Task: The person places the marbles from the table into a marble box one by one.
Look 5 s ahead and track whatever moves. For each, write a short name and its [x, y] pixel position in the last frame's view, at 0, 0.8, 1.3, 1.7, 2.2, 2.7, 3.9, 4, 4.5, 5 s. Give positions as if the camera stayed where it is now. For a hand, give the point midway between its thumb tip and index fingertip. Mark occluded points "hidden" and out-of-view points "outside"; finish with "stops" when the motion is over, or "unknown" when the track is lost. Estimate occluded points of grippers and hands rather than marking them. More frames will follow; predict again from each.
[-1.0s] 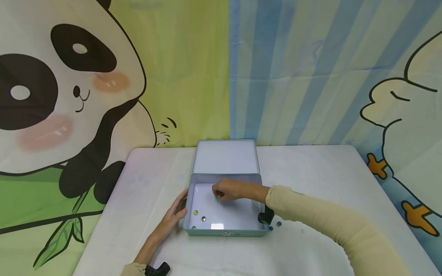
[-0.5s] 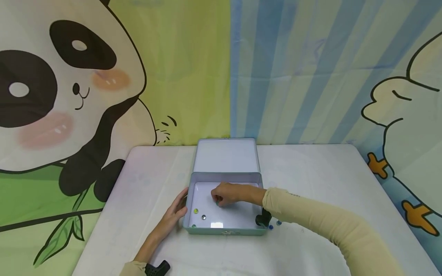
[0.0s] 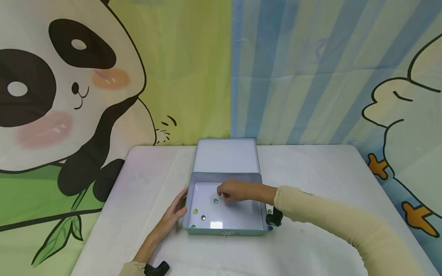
light blue glass marble: [279, 224] [279, 224] [279, 224] [279, 224] [278, 224] [278, 225] [277, 213] [276, 209] [277, 200] [273, 197]
right hand: [220, 200] [250, 205] [277, 210] [281, 225] [277, 228] [276, 229] [277, 216] [277, 212] [277, 204] [272, 201]

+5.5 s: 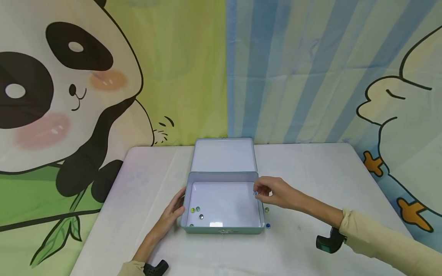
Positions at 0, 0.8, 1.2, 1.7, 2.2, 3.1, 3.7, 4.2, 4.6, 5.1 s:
light blue glass marble: [256, 193] [230, 185] [218, 193] [212, 189] [214, 193] [195, 213] stops
right hand: [255, 197] [229, 189] [217, 196] [210, 195] [214, 198] [218, 194] [268, 175] [273, 208] [267, 213] [266, 211]

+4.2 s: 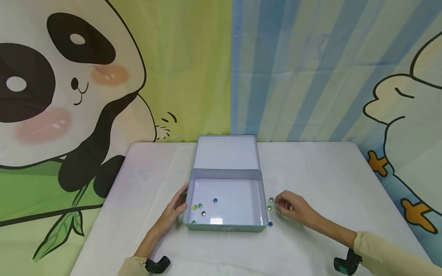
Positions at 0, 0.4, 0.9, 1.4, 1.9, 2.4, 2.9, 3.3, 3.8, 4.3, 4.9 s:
pale yellowish glass marble: [269, 208] [269, 208] [269, 209] [269, 209] [270, 210] [269, 210] [269, 210] [270, 207] [273, 195] [275, 178] [272, 178]
right hand: [276, 207] [270, 212] [269, 210] [269, 211] [271, 211] [270, 211] [269, 212] [270, 210] [272, 198] [275, 181] [271, 180]

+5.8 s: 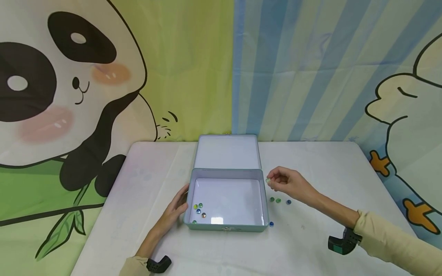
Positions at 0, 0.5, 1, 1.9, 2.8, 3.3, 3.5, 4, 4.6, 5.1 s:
pale yellowish glass marble: [268, 181] [266, 182] [257, 181] [221, 188] [218, 194] [218, 198] stops
right hand: [268, 183] [265, 184] [254, 184] [220, 191] [215, 197] [216, 200] [216, 200] [226, 193] [269, 184] [278, 200]

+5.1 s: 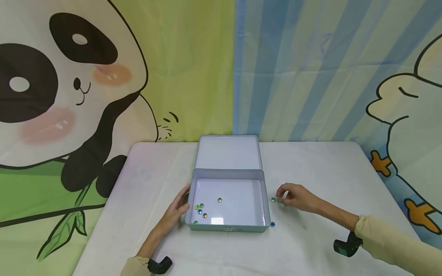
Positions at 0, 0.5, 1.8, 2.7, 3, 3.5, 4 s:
green glass marble: [279, 200] [279, 199] [278, 189] [259, 185] [250, 186] [227, 187] [210, 192]
right hand: [279, 200] [278, 203] [277, 193] [258, 189] [248, 189] [225, 190] [208, 194]

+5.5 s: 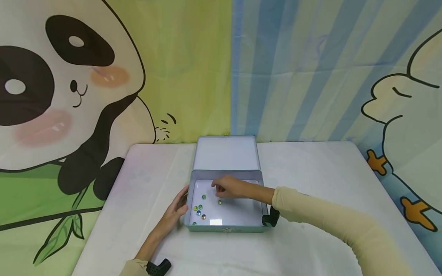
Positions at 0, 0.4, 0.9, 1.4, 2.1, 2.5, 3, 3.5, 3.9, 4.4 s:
dark blue glass marble: [271, 224] [271, 224] [271, 224] [271, 224] [271, 223] [271, 223] [271, 224] [276, 200] [264, 172] [221, 178]
right hand: [212, 193] [226, 191] [275, 192] [278, 219] [269, 227] [270, 227] [270, 227] [275, 203] [263, 176] [220, 181]

